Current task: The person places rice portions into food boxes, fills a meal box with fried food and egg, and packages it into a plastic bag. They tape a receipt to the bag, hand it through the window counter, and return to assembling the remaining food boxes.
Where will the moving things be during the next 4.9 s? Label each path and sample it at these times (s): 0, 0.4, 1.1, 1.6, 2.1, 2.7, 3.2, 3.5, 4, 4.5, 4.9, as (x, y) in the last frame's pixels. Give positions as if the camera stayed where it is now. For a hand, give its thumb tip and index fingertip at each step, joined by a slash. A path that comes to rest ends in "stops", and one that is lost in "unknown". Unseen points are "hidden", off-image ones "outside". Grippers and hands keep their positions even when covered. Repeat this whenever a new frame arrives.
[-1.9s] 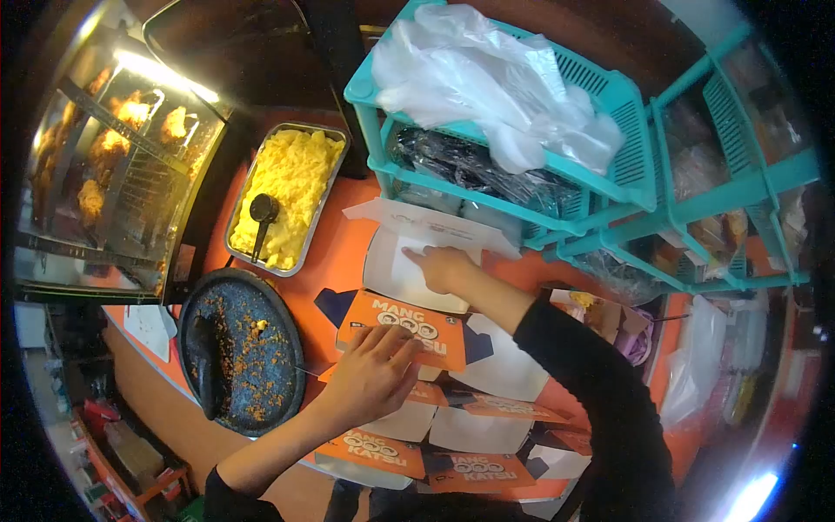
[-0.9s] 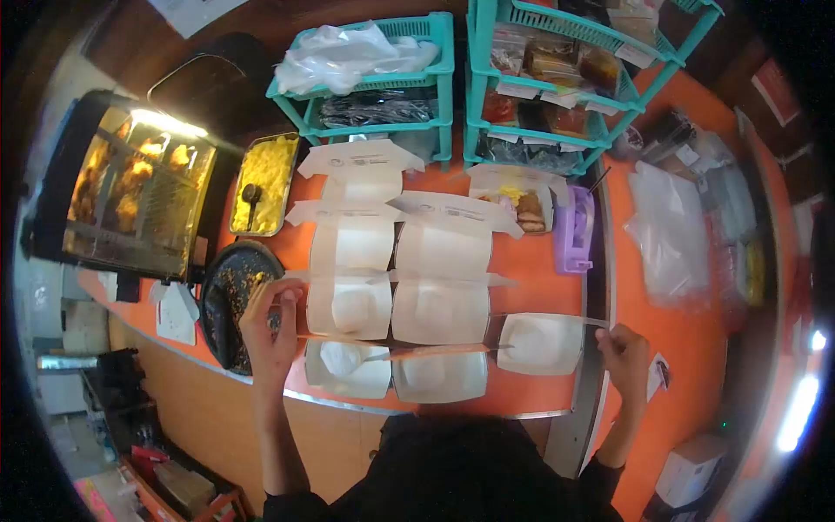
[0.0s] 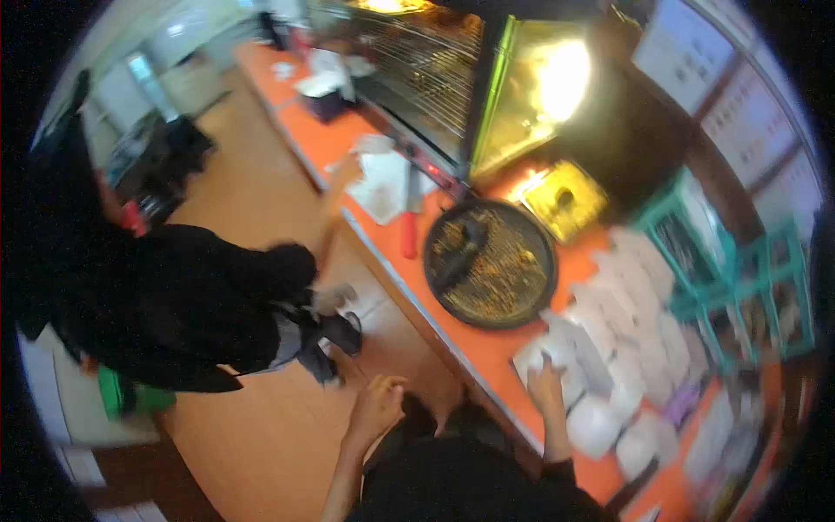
wrapped white rice portion: (541, 355) (542, 359) (465, 377) (484, 374) (508, 367) (535, 369) (542, 374) (544, 372) (546, 381) stops
left hand: (405, 390)/(407, 383) (394, 360)/(396, 352) (480, 360)/(479, 371) (497, 359)/(497, 368) (522, 356)/(522, 358) (550, 376)/(540, 356) (537, 383)/(535, 353) (541, 386)/(536, 360) (543, 389)/(551, 368) (512, 423)/(513, 422) (540, 418)/(540, 415)
right hand: (531, 371)/(548, 349) (528, 366)/(560, 349) (549, 390)/(558, 379) (528, 400)/(524, 384) (564, 429)/(562, 426) (524, 487)/(514, 484) (538, 386)/(555, 374) (544, 390)/(555, 377) (548, 396)/(561, 387) (566, 475)/(567, 471) (628, 471)/(630, 463)

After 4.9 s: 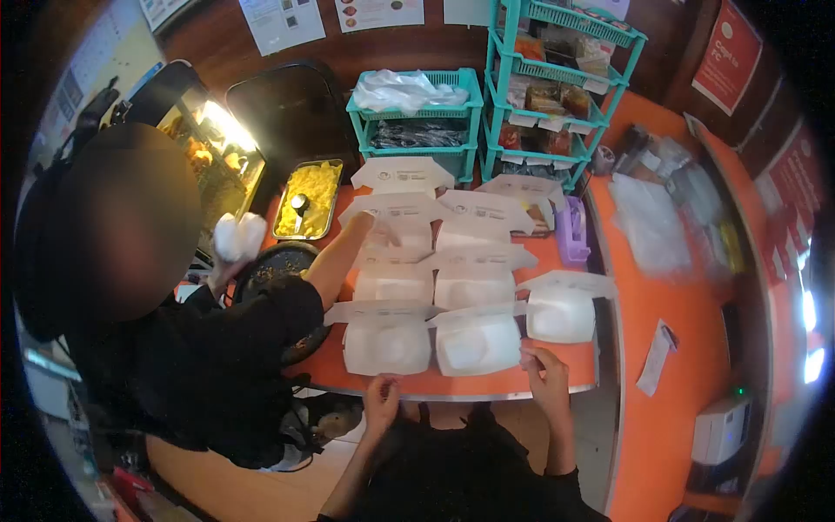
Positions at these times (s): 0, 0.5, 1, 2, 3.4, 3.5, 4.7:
left hand: (397, 384)/(398, 380) (412, 377)/(412, 367) (413, 330)/(402, 313) (339, 229)/(344, 222) (338, 241)/(344, 242) (326, 218)/(331, 216) (389, 226)/(379, 215)
right hand: (530, 359)/(527, 349) (533, 296)/(524, 291) (509, 240)/(500, 241) (395, 244)/(380, 236) (385, 212)/(387, 216) (431, 180)/(431, 179) (496, 191)/(492, 191)

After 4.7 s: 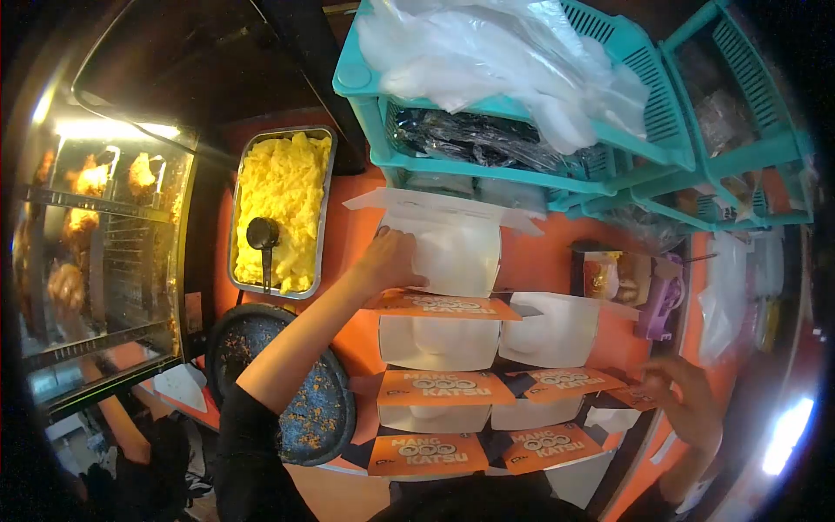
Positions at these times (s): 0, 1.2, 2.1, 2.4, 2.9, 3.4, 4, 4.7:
left hand: (424, 282)/(404, 252) (290, 436)/(305, 431) (553, 349)/(537, 341) (475, 301)/(476, 294) (481, 317)/(484, 311) (516, 358)/(527, 341) outside (559, 510)/(563, 500)
right hand: (651, 388)/(641, 367) (619, 465)/(590, 458) (579, 482)/(571, 481) (578, 490)/(572, 485) (554, 485)/(540, 480) (597, 497)/(586, 493) (710, 314)/(704, 300) (628, 223)/(620, 195)

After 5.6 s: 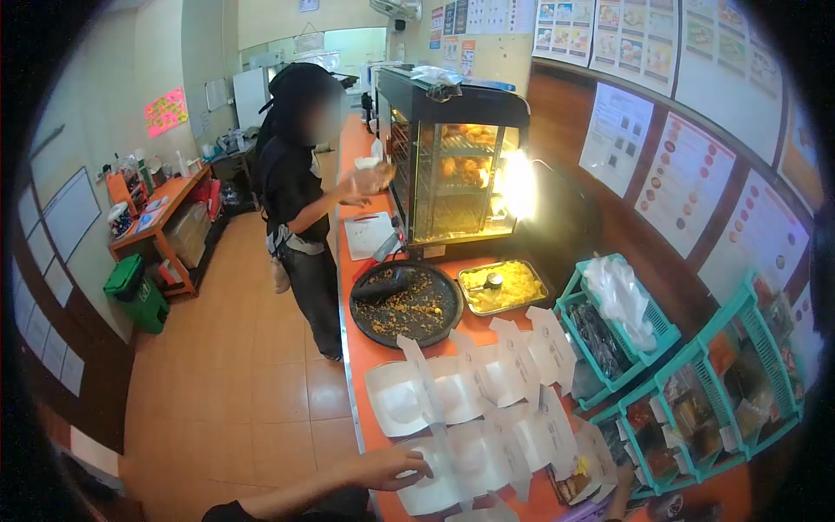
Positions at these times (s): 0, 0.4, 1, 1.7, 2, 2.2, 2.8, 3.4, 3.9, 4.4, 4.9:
clear bag of green leaves: hidden hidden (612, 456) (632, 473) (647, 470) (552, 494) (411, 489) (402, 483) (399, 482) (393, 485) (361, 488)
left hand: (420, 478)/(429, 476) (409, 479)/(420, 476) (408, 483)/(417, 481) (415, 493)/(426, 492) (441, 501)/(455, 498) (478, 498)/(509, 471) (411, 472)/(426, 482) (407, 483)/(416, 484) (405, 484)/(413, 483) (398, 488)/(404, 485) (372, 489)/(383, 484)
right hand: (606, 455)/(623, 445) (606, 458)/(622, 448) (603, 476)/(620, 465) (623, 486)/(629, 478) (629, 494)/(640, 483) outside/(542, 514) (397, 497)/(431, 493) outside outside outside (431, 502)/(437, 501)

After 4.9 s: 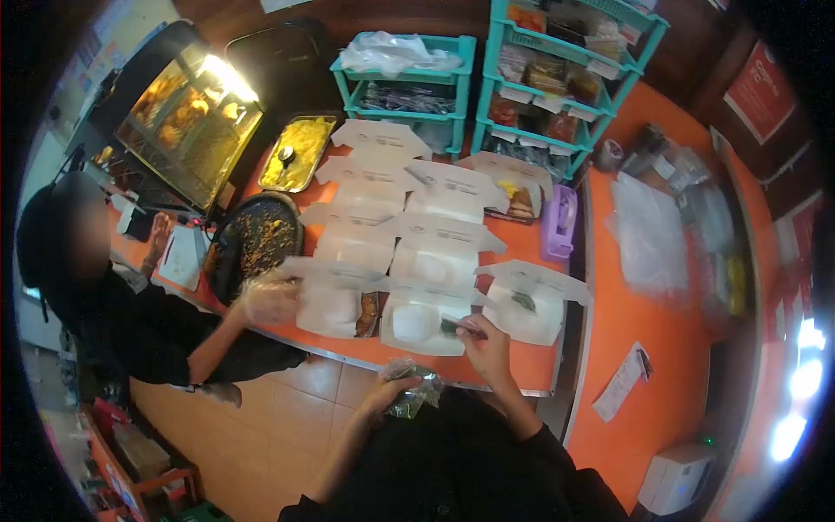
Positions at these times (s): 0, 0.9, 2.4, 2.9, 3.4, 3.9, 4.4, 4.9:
clear bag of green leaves: (414, 389) (393, 372) (305, 348) (281, 331) (294, 342) (354, 312) (350, 335) (337, 287)
green leaf: (453, 326) hidden (421, 306) stops
green leaf: hidden hidden hidden (321, 243) (345, 243) (362, 243) stops
left hand: (419, 378)/(418, 366) (394, 362)/(390, 337) (309, 336)/(313, 322) (288, 316)/(291, 303) (293, 320)/(298, 314) (354, 299)/(354, 289) (359, 322)/(351, 311) (360, 285)/(356, 266)
right hand: (457, 329)/(459, 324) (414, 343)/(411, 309) (325, 302)/(329, 289) (316, 230)/(314, 223) (340, 247)/(341, 238) (374, 311)/(371, 285) (431, 268)/(421, 262) (340, 275)/(340, 251)

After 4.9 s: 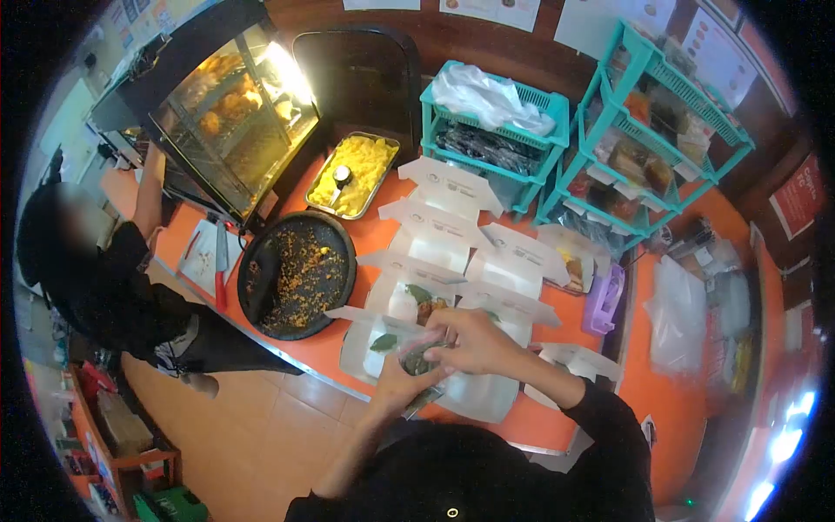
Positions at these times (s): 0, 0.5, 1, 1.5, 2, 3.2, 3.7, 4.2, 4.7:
clear bag of green leaves: (421, 367) (364, 344) (421, 313) (424, 315) (447, 273) (425, 234) (616, 241) hidden hidden
left hand: (448, 370)/(438, 343) (361, 345)/(372, 325) (436, 292)/(430, 286) (418, 292)/(428, 284) (450, 271)/(438, 248) (429, 241)/(412, 228) (498, 287)/(486, 263) (476, 346)/(476, 331) (521, 459)/(525, 460)
right hand: (430, 357)/(429, 331) (433, 249)/(425, 246) (433, 272)/(432, 265) (500, 269)/(498, 264) (512, 234)/(506, 223) (450, 207)/(437, 196) (616, 236)/(620, 232) (645, 277)/(639, 270) outside

